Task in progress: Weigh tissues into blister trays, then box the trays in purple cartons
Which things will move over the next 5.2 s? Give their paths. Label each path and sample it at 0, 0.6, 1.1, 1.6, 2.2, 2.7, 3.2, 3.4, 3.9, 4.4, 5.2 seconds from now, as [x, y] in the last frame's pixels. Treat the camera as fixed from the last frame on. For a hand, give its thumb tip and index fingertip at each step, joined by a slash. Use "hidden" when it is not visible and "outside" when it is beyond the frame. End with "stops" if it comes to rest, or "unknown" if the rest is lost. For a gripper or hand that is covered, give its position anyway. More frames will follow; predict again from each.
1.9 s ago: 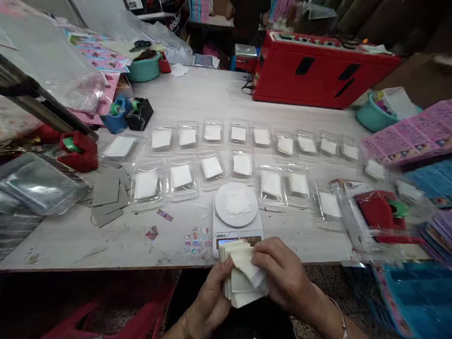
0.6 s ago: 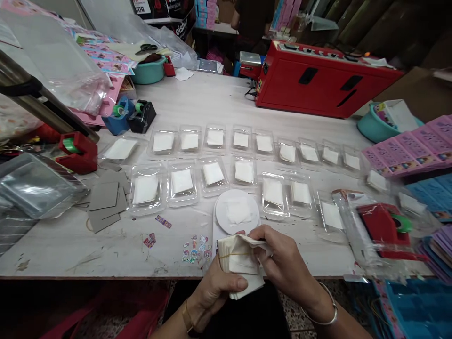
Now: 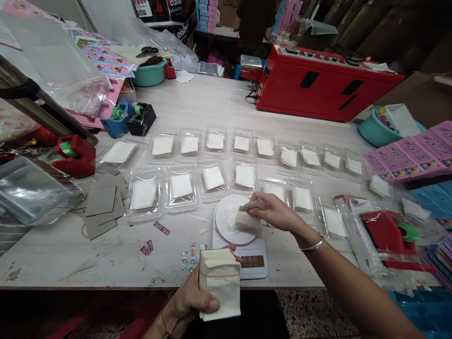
rubber-banded stack of white tissues: [220, 283] [236, 261] [237, 260] [215, 298] [250, 334] [248, 322] [246, 314] [248, 314] [250, 309] [252, 308] [226, 298]
few white tissue sheets: hidden hidden hidden hidden hidden hidden hidden hidden [251, 286] [254, 280] [252, 238]
left hand: [214, 311]/[230, 248] [233, 284]/[235, 224] [235, 281]/[239, 227] [204, 332]/[226, 260] outside/[256, 281] outside/[253, 268] [252, 338]/[252, 262] outside/[254, 261] [239, 284]/[251, 262] [234, 305]/[257, 275] [219, 329]/[237, 261]
right hand: [249, 210]/[253, 209] [240, 213]/[239, 211] [241, 207]/[237, 211] [267, 210]/[263, 210] [273, 323]/[262, 311] [272, 309]/[261, 311] [275, 306]/[258, 303] [275, 304]/[260, 303] [269, 289]/[262, 297] [269, 272]/[263, 280] [258, 220]/[261, 227]

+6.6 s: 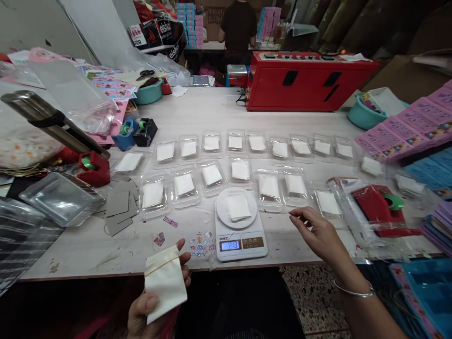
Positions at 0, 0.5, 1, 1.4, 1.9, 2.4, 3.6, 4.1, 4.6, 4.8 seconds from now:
rubber-banded stack of white tissues: [165, 282] [216, 279] [236, 244] [214, 276] [210, 276] [211, 273] [216, 246] [222, 234] [228, 234] [227, 235]
left hand: [155, 300]/[174, 250] [206, 307]/[226, 248] [234, 259]/[243, 220] [206, 301]/[221, 244] [203, 300]/[217, 246] [202, 296]/[218, 242] [207, 264]/[223, 218] [216, 244]/[231, 211] [221, 244]/[234, 210] [220, 246]/[234, 210]
right hand: [291, 217]/[290, 218] [255, 197]/[246, 187] [242, 194]/[235, 194] [241, 219]/[241, 216] [240, 211]/[241, 216] [242, 209]/[243, 216] [241, 208]/[244, 213] [243, 205]/[242, 208] [243, 204]/[239, 191] [246, 206]/[243, 192]

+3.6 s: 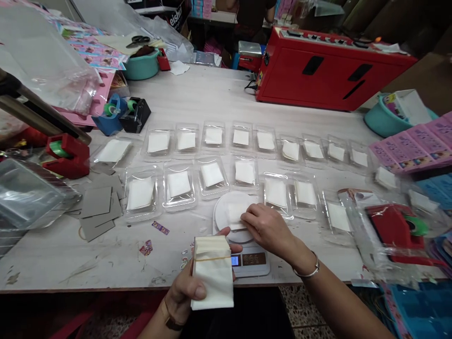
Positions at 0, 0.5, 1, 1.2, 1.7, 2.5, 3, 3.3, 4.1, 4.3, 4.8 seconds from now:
rubber-banded stack of white tissues: [213, 272] [222, 252] [228, 253] [227, 254] [231, 252] [232, 252] [232, 252] [232, 252] [173, 294] [173, 293] [211, 281]
thin white tissue sheet: hidden hidden hidden hidden hidden hidden hidden hidden [257, 231] [262, 234] [274, 325]
left hand: [202, 301]/[223, 232] [214, 269]/[232, 221] [220, 271]/[236, 220] [219, 273]/[236, 220] [224, 269]/[238, 219] [226, 270]/[239, 219] [226, 270]/[239, 220] [228, 268]/[239, 220] [157, 324]/[187, 250] [158, 320]/[187, 253] [209, 301]/[219, 246]
right hand: [244, 219]/[246, 225] [248, 217]/[245, 219] [246, 212]/[242, 197] [250, 217]/[247, 200] [241, 201]/[239, 205] [240, 202]/[238, 206] [240, 203]/[238, 208] [240, 204]/[238, 208] [264, 213]/[267, 222] [272, 217]/[274, 226] [269, 274]/[271, 288]

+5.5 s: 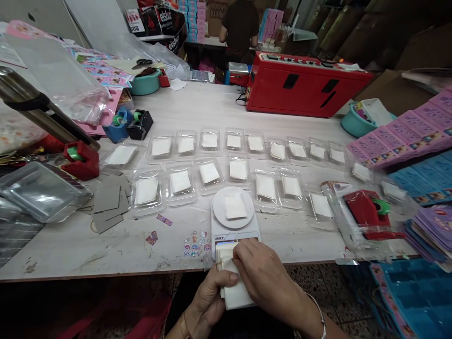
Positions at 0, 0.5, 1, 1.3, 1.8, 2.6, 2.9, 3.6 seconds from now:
rubber-banded stack of white tissues: [233, 276] [214, 258] [221, 246] [218, 244] [220, 237] [223, 244] [226, 250] [230, 243]
left hand: [236, 278]/[241, 263] [209, 269]/[222, 227] [217, 253]/[225, 220] [214, 248]/[222, 220] [221, 236]/[222, 212] [223, 246]/[231, 222] [223, 254]/[232, 220] [228, 246]/[233, 217]
right hand: [238, 260]/[237, 270] [238, 196]/[234, 190] [234, 201]/[235, 204] [235, 199]/[236, 204] [247, 200]/[250, 208] [236, 225]/[230, 225] [248, 196]/[251, 197] [233, 198]/[234, 194]

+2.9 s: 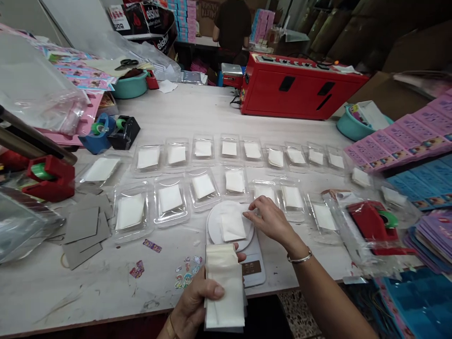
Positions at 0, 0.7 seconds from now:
rubber-banded stack of white tissues: [225, 285] [229, 274]
left hand: [221, 295]/[231, 243] [227, 282]/[231, 238]
right hand: [247, 212]/[251, 213] [231, 215]/[231, 210]

